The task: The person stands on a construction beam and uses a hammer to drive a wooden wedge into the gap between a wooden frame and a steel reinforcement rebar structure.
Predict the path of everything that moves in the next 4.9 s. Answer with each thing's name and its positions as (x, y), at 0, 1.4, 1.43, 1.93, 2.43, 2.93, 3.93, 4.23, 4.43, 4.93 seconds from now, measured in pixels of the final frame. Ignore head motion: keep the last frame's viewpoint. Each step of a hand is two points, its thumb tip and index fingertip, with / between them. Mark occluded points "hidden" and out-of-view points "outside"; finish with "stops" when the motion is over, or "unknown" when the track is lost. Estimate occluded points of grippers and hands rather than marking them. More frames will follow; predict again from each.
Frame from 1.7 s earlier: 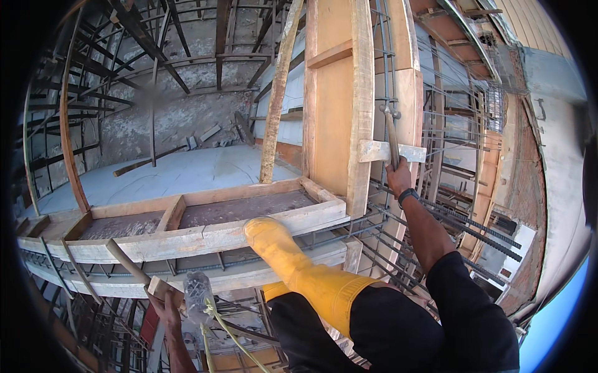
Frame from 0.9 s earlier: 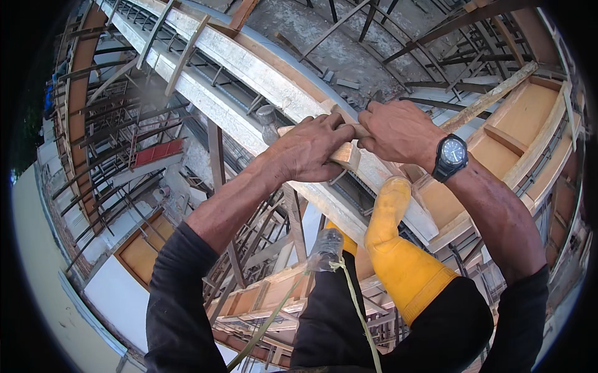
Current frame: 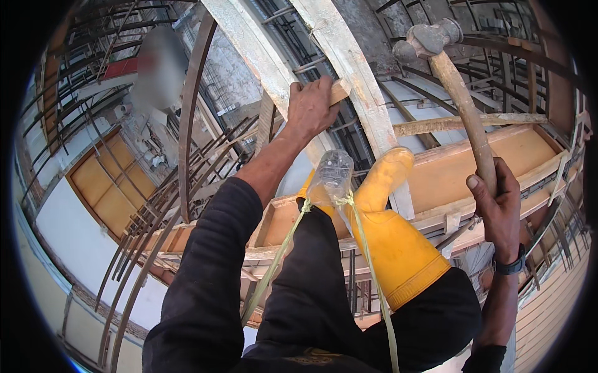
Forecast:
wooden-handled hammer: (458, 93) (475, 102) (475, 102) (475, 103) (471, 108) (475, 113) (402, 129) (394, 138) (390, 140) (362, 193)
left hand: (339, 103)/(330, 85) (320, 104)/(333, 88) (320, 104)/(332, 88) (316, 112)/(332, 92) (311, 106)/(327, 88) (312, 102)/(315, 85) (326, 107)/(310, 73) (325, 56)/(313, 48) (330, 58)/(316, 51) (334, 62)/(316, 62)
right hand: (470, 177)/(478, 173) (476, 179)/(483, 160) (477, 179)/(484, 159) (478, 180)/(484, 161) (474, 172)/(478, 156) (469, 181)/(479, 161) (405, 188)/(396, 181) (390, 189)/(388, 188) (387, 183)/(385, 188) (371, 202)/(349, 213)

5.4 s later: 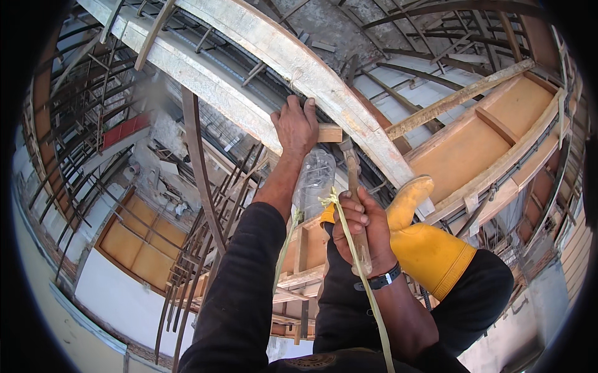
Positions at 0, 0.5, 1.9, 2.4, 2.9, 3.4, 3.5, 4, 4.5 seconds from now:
wooden-handled hammer: (354, 191) (339, 205) (357, 207) (369, 214) (337, 190) (348, 197) (355, 211) (369, 218) (383, 160)
left hand: (313, 102)/(301, 104) (301, 98)/(295, 100) (301, 99)/(297, 104) (298, 101)/(294, 106) (300, 106)/(296, 110) (299, 105)/(296, 107) (298, 106)/(295, 107) (299, 100)/(297, 105) (317, 134)/(270, 153)
right hand: (365, 187)/(355, 196) (348, 202)/(342, 219) (360, 214)/(347, 226) (360, 225)/(351, 232) (340, 185)/(332, 196) (355, 202)/(345, 214) (358, 221)/(349, 233) (370, 230)/(359, 242) (389, 197)/(397, 200)

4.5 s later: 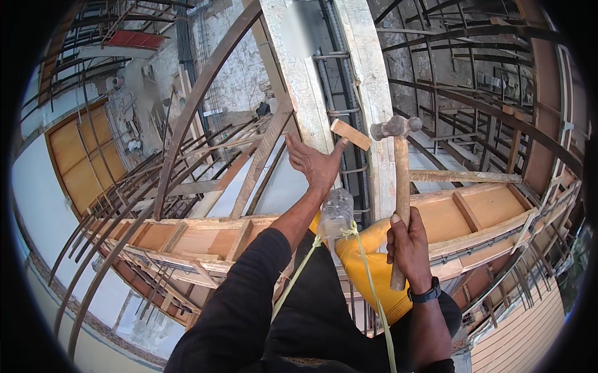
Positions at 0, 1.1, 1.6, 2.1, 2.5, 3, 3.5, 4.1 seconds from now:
wooden-handled hammer: (403, 185) (385, 158) (392, 155) (394, 141) (383, 134) (383, 138) (386, 118) (392, 145)
left hand: (344, 139)/(292, 130) (362, 144)/(302, 140) unknown
right hand: (395, 216)/(397, 222) (392, 187)/(401, 183) (403, 165)/(405, 175) (400, 155)/(406, 167) (388, 148)/(397, 158) (388, 152)/(398, 162) (396, 137)/(403, 150) (397, 159)/(408, 171)

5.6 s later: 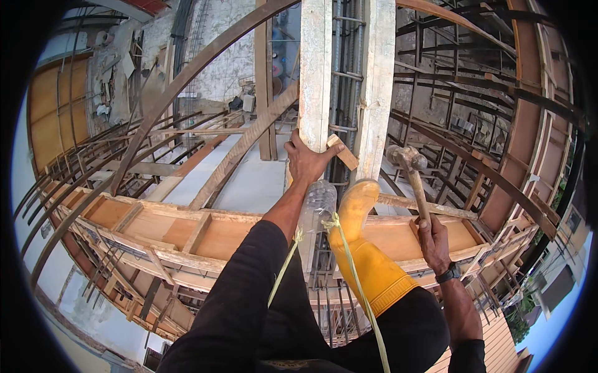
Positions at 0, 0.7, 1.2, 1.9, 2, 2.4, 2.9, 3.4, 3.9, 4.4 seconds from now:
wooden-handled hammer: (418, 191) (394, 149) (372, 162) (429, 93) (437, 95) (434, 82) (421, 107) (406, 131) (375, 167) (377, 165)
left hand: (340, 148)/(296, 133) (303, 152)/(304, 160) (313, 156)/(301, 158) (331, 182)/(303, 159) (332, 181)/(305, 159) (329, 183)/(300, 160) (329, 179)/(304, 159) (332, 182)/(304, 157) (332, 185)/(306, 158) (329, 187)/(302, 160)
right hand: (421, 219)/(419, 226) (394, 164)/(394, 177) (380, 170)/(382, 182) (431, 107)/(426, 125) (425, 115)/(418, 132) (433, 99)/(424, 119) (416, 123)/(409, 139) (399, 149)/(398, 163) (375, 180)/(381, 193) (379, 172)/(383, 186)

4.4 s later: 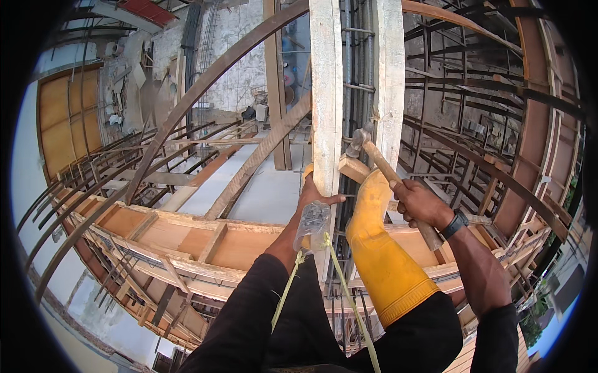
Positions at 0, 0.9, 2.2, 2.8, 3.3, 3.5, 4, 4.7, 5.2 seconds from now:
wooden-handled hammer: (390, 174) (393, 172) (398, 162) (394, 191) (376, 212) (387, 186) (387, 177) (399, 171) (412, 144)
left hand: (343, 197)/(316, 170) (344, 198)/(316, 166) (340, 200)/(313, 169) (340, 200)/(312, 167) (338, 198)/(306, 166) (338, 201)/(310, 166) (335, 197)/(301, 165) (342, 197)/(312, 169) (344, 201)/(313, 169)
right hand: (392, 182)/(396, 196) (397, 177)/(401, 194) (404, 168)/(410, 188) (401, 211)/(412, 209) (388, 214)/(405, 203) (398, 198)/(416, 192) (400, 196)/(411, 197) (403, 199)/(410, 195) (425, 164)/(420, 176)

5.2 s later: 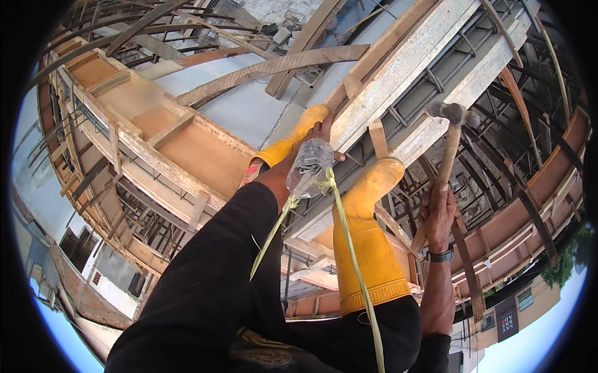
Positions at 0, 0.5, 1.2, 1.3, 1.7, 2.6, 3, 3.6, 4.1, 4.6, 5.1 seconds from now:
wooden-handled hammer: (447, 161) (453, 158) (411, 171) (436, 164) (422, 174) (400, 200) (388, 190) (392, 177) (386, 195) (363, 236) (318, 264)
short wooden wedge block: (378, 140) (378, 140) (378, 140) (378, 140) (378, 140) (378, 140) (372, 142) (369, 140) (366, 142) (367, 139) (364, 133)
left hand: (341, 162)/(330, 114) (337, 162)/(332, 114) (338, 162)/(333, 113) (335, 161)/(330, 113) (337, 161)/(332, 113) (332, 151)/(332, 103) (353, 141)/(375, 131) (354, 130)/(366, 128) (353, 132)/(366, 128) (356, 130)/(367, 126) (347, 124)/(356, 122)
right hand: (447, 185)/(433, 191) (459, 167)/(442, 183) (415, 178)/(406, 197) (448, 168)/(434, 186) (422, 175)/(415, 191) (387, 221)/(388, 225) (373, 205)/(374, 205) (376, 187)/(373, 186) (371, 205)/(367, 206) (350, 245)/(345, 246) (301, 276)/(300, 278)

